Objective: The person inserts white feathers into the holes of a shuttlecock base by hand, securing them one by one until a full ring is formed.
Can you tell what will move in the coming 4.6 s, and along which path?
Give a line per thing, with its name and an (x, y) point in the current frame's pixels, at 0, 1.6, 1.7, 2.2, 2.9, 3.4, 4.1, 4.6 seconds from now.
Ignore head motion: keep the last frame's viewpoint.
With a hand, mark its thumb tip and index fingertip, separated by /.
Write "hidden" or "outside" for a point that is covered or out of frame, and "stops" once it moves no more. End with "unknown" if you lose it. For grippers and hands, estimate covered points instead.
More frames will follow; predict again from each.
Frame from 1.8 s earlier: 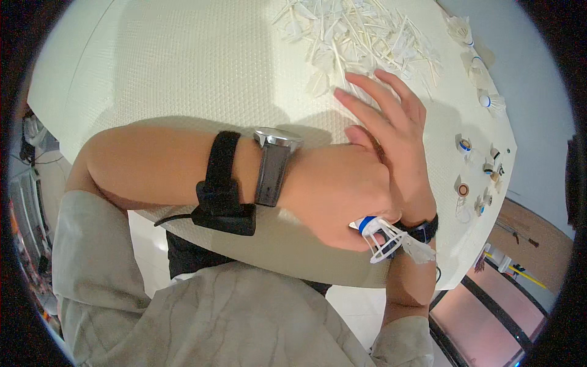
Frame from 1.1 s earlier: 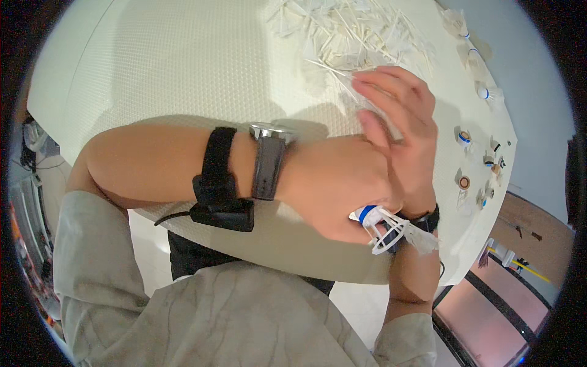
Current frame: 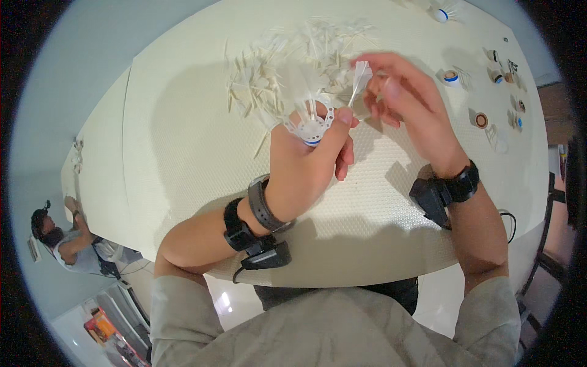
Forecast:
white feather: (358, 83) (362, 97) (360, 97) (360, 93) (363, 94) (357, 92) (362, 97) (362, 96)
left hand: (346, 111)/(347, 127) (349, 123)/(338, 129) (347, 123)/(338, 129) (348, 128)/(332, 130) (345, 122)/(338, 128) (347, 122)/(339, 126) (349, 122)/(341, 126) (351, 135)/(335, 129)
right hand: (377, 86)/(365, 67) (366, 89)/(365, 98) (371, 80)/(365, 95) (363, 96)/(359, 104) (362, 94)/(359, 94) (356, 104)/(361, 112) (363, 88)/(363, 97) (356, 97)/(376, 114)

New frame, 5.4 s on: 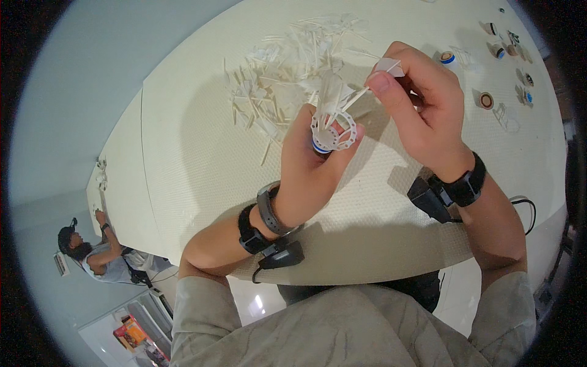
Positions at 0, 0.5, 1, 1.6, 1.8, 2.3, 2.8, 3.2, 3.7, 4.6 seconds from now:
shuttlecock base with blue band and white plastic frame: (330, 135) (332, 137) (335, 139) (332, 141) (333, 140) (288, 131) (281, 133) (291, 128) (301, 127) (290, 130)
white feather: (370, 85) (360, 96) (352, 105) (345, 110) (345, 110) hidden hidden hidden hidden hidden
white feather: hidden hidden hidden hidden hidden hidden hidden (344, 93) (351, 121) hidden
left hand: (359, 133)/(337, 132) (361, 137)/(340, 131) (361, 139)/(339, 132) (362, 142)/(342, 125) (358, 144)/(344, 123) (310, 110)/(317, 121) (304, 106)/(311, 123) (320, 106)/(329, 110) (329, 114)/(333, 113) (317, 113)/(320, 118)
right hand: (373, 82)/(377, 85) (365, 90)/(377, 92) (367, 93)/(372, 95) (359, 101)/(365, 102) (358, 103)/(363, 105) (367, 86)/(373, 80) (373, 96)/(369, 89) (358, 100)/(346, 86) (351, 113)/(334, 93) (474, 12)/outside

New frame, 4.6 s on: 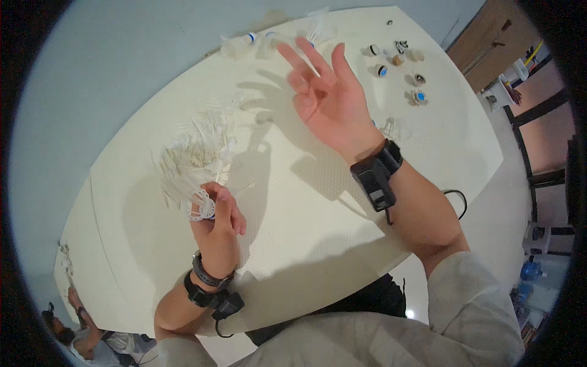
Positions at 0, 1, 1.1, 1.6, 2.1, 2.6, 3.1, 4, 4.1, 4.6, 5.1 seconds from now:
shuttlecock base with blue band and white plastic frame: (203, 207) (212, 216) (206, 208) (218, 203) (217, 209) (218, 209) (216, 208) (220, 204) (220, 204) (215, 210) (226, 199)
white feather: hidden (232, 146) (236, 138) (237, 166) (241, 167) (243, 172) (242, 167) (241, 167) (241, 167) (239, 169) (235, 158)
left hand: (219, 189)/(222, 192) (236, 202)/(234, 205) (228, 194)/(231, 198) (239, 189)/(248, 185) (240, 191)/(253, 196) (240, 193)/(254, 201) (238, 193)/(249, 198) (244, 193)/(248, 196) (245, 194)/(248, 197) (240, 194)/(250, 198) (250, 193)/(241, 196)
right hand: (326, 52)/(298, 45) (246, 150)/(237, 143) (247, 146)/(240, 140) (239, 175)/(242, 174) (240, 178)/(240, 179) (240, 155)/(239, 162) (237, 171)/(247, 177) (240, 167)/(246, 171) (241, 161)/(245, 167) (239, 174)/(240, 179) (234, 159)/(241, 158)

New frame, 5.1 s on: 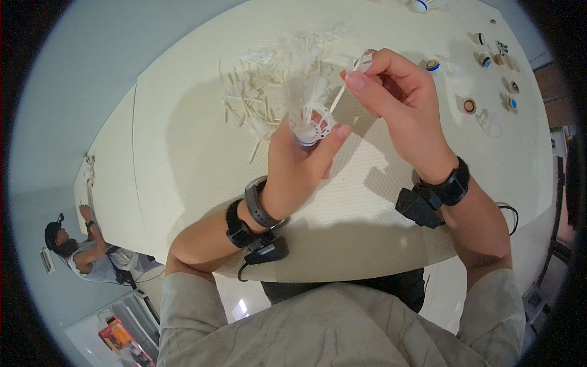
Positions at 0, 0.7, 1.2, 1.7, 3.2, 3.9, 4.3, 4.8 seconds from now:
shuttlecock base with blue band and white plastic frame: (310, 128) (320, 132) (321, 131) (323, 131) (323, 136) (334, 136) (377, 215) (387, 221)
white feather: (349, 82) (349, 82) (350, 87) (343, 100) (336, 106) (348, 108) hidden hidden
left hand: (342, 129)/(328, 129) (343, 137)/(334, 128) (342, 134)/(329, 132) (344, 138)/(334, 116) (343, 144)/(333, 114) (344, 141)/(338, 119) (388, 227)/(376, 203) (391, 245)/(378, 228)
right hand: (348, 82)/(355, 85) (346, 85)/(358, 89) (348, 86)/(367, 95) (342, 101)/(362, 109) (333, 115)/(353, 120) (338, 113)/(361, 118) (341, 105)/(332, 101) (338, 138)/(310, 124)

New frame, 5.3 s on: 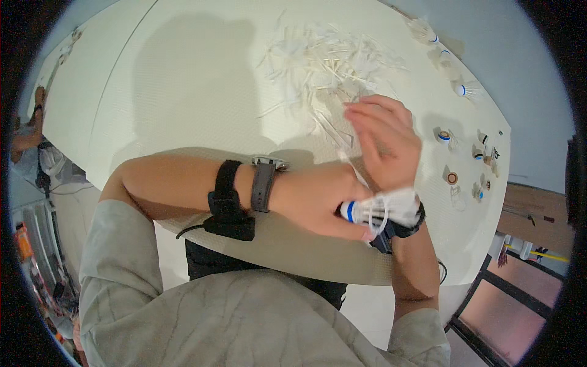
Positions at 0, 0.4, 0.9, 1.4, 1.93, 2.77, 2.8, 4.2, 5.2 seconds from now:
shuttlecock base with blue band and white plastic frame: (362, 213) (328, 102) (334, 112) (339, 119) (342, 118) (351, 133) (351, 134) (352, 136) (350, 140)
white feather: hidden (372, 104) (382, 105) (389, 111) (398, 112) (400, 116) (396, 117) (391, 127) (383, 128)
left hand: (364, 239)/(356, 225) (360, 98)/(365, 126) (360, 117)/(360, 135) (366, 131)/(353, 147) (364, 127)/(366, 128) (364, 144)/(356, 143) (364, 145)/(356, 143) (357, 150)/(354, 137) (360, 146)/(356, 141)
right hand: (350, 134)/(345, 114) (388, 111)/(394, 95) (384, 110)/(380, 103) (387, 110)/(385, 120) (402, 109)/(399, 115) (386, 124)/(387, 117) (383, 125)/(384, 117) (396, 124)/(398, 135) (386, 129)/(388, 138)

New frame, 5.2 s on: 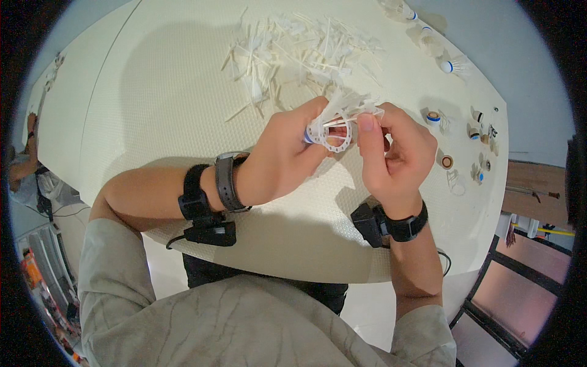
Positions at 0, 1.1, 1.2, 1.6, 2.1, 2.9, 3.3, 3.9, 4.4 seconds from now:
shuttlecock base with blue band and white plastic frame: (326, 134) (330, 123) (331, 118) (190, 66) (227, 69) (211, 22) (262, 52) (268, 87) (262, 98)
white feather: hidden hidden hidden hidden hidden hidden (339, 73) (329, 98) (333, 106)
left hand: (336, 139)/(333, 134) (339, 134)/(336, 123) (351, 128)/(342, 126) (229, 61)/(222, 73) (230, 84)/(215, 73) (244, 46)/(236, 45) (302, 81)/(289, 73) (306, 117)/(295, 111) (301, 126)/(284, 115)
right hand: (360, 116)/(364, 126) (401, 94)/(387, 99) (421, 90)/(398, 94) (347, 89)/(344, 93) (333, 86)/(333, 87) (327, 84)/(330, 90) (324, 89)/(321, 94) (313, 111)/(313, 114) (334, 105)/(329, 112)

